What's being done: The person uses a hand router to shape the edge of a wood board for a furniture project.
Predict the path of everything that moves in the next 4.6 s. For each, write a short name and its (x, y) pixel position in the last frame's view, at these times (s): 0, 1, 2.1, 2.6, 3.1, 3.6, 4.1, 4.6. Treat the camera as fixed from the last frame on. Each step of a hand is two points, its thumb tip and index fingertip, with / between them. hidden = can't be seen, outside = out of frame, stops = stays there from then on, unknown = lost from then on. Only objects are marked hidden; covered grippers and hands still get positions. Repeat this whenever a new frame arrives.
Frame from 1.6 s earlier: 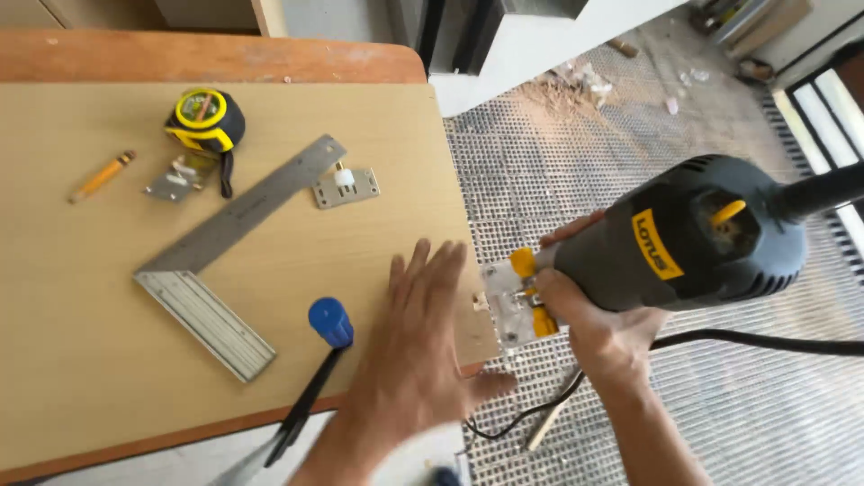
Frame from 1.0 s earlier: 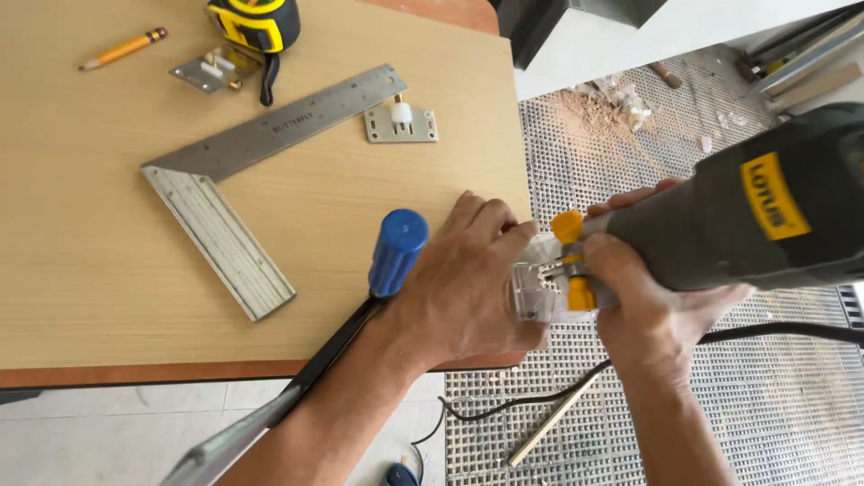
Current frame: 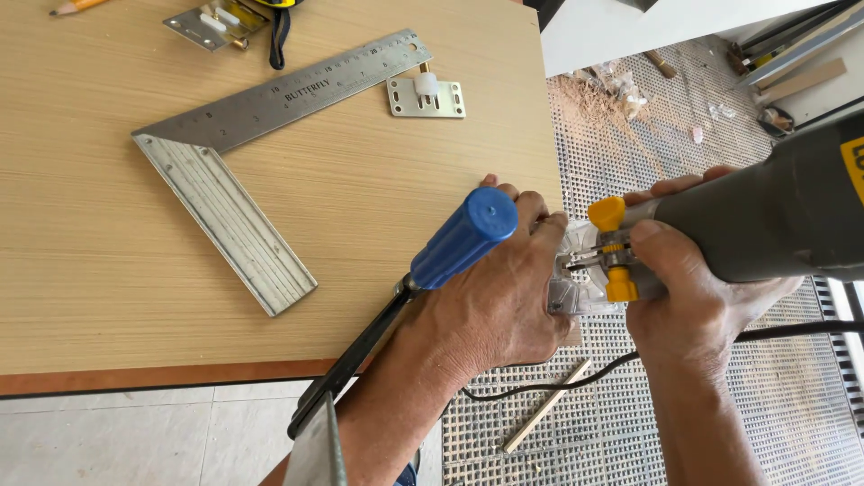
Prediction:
black and yellow hand router: (736, 223) (739, 207) (749, 194) (773, 213) (778, 204) (774, 209) (769, 214) (771, 216)
left hand: (563, 328)/(552, 219) (573, 316)/(551, 198) (565, 327)/(554, 191) (567, 342)/(546, 188) (566, 330)/(550, 185) (580, 335)/(545, 185) (581, 338)/(546, 193) (578, 340)/(549, 198)
right hand: (648, 238)/(704, 181) (644, 224)/(701, 159) (625, 232)/(668, 173) (650, 252)/(685, 180) (651, 245)/(692, 170) (646, 246)/(677, 178) stops

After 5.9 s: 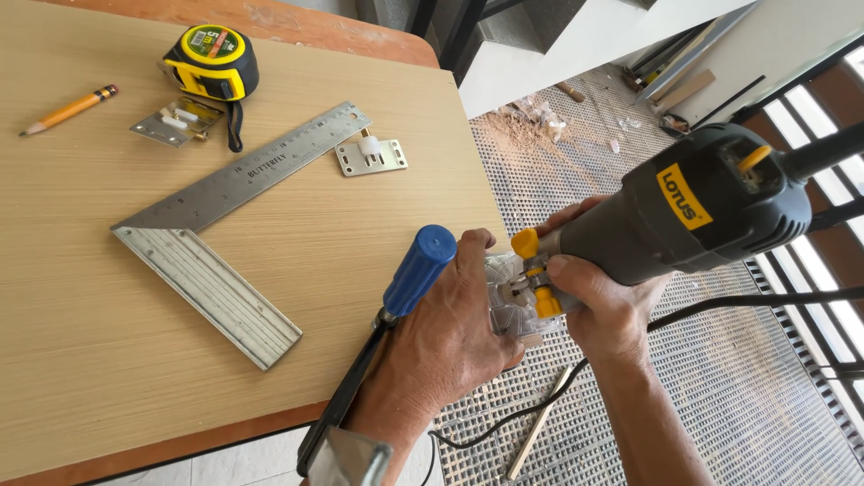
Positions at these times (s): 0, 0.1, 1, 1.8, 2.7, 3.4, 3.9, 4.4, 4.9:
black and yellow hand router: (648, 227) (651, 225) (647, 224) (649, 224) (649, 221) (647, 219) (645, 218) (643, 217) (667, 205)
left hand: (530, 349)/(486, 239) (531, 349)/(486, 240) (524, 347)/(485, 242) (526, 344)/(486, 241) (526, 343)/(486, 242) (522, 341)/(482, 242) (524, 343)/(483, 246) (525, 345)/(485, 245) (537, 398)/(477, 200)
right hand: (563, 270)/(575, 213) (563, 269)/(576, 213) (565, 272)/(571, 217) (569, 273)/(581, 215) (570, 269)/(579, 216) (571, 268)/(579, 216) (570, 267)/(578, 215) (572, 265)/(579, 214) (604, 237)/(616, 189)

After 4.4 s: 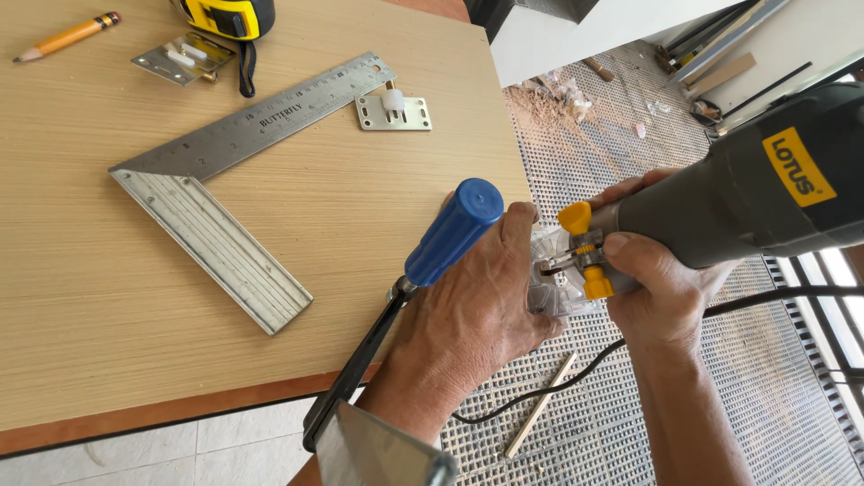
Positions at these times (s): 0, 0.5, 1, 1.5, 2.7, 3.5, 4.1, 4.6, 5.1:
black and yellow hand router: (715, 203) (746, 190) (673, 222) (682, 213) (684, 203) (685, 195) (690, 192) (689, 187) (693, 193)
left hand: (556, 330)/(524, 220) (565, 387)/(525, 168) (541, 346)/(505, 224) (541, 350)/(499, 210) (540, 343)/(498, 220) (543, 338)/(500, 215) (538, 330)/(498, 218) stops
right hand: (626, 249)/(638, 194) (665, 221)/(685, 169) (579, 263)/(598, 199) (595, 253)/(608, 209) (594, 252)/(609, 198) (593, 244)/(612, 188) (595, 241)/(607, 193) (598, 238)/(613, 185) (599, 242)/(617, 187)

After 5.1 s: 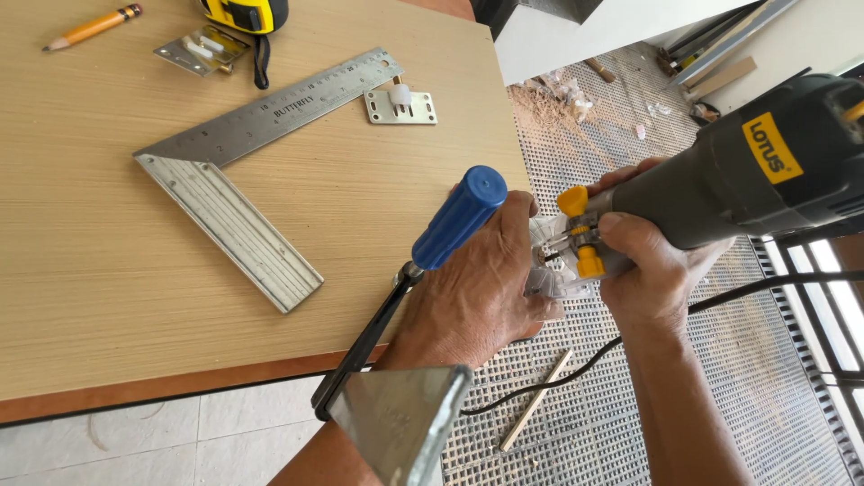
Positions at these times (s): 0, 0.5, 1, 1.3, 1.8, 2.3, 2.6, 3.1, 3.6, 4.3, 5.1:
black and yellow hand router: (707, 186) (701, 183) (694, 191) (699, 186) (697, 179) (696, 189) (697, 178) (701, 192) (788, 220) outside outside
left hand: (554, 316)/(524, 208) (554, 314)/(523, 214) (552, 314)/(522, 214) (556, 314)/(525, 215) (550, 307)/(524, 217) (555, 313)/(523, 215) (555, 313)/(526, 216) (557, 314)/(523, 216) (567, 325)/(553, 187) unknown
right hand: (618, 229)/(636, 180) (616, 225)/(628, 179) (607, 232)/(627, 177) (611, 226)/(634, 172) (616, 222)/(626, 175) (608, 231)/(624, 184) (615, 222)/(625, 178) (613, 233)/(628, 185) (695, 239)/(723, 199) outside outside

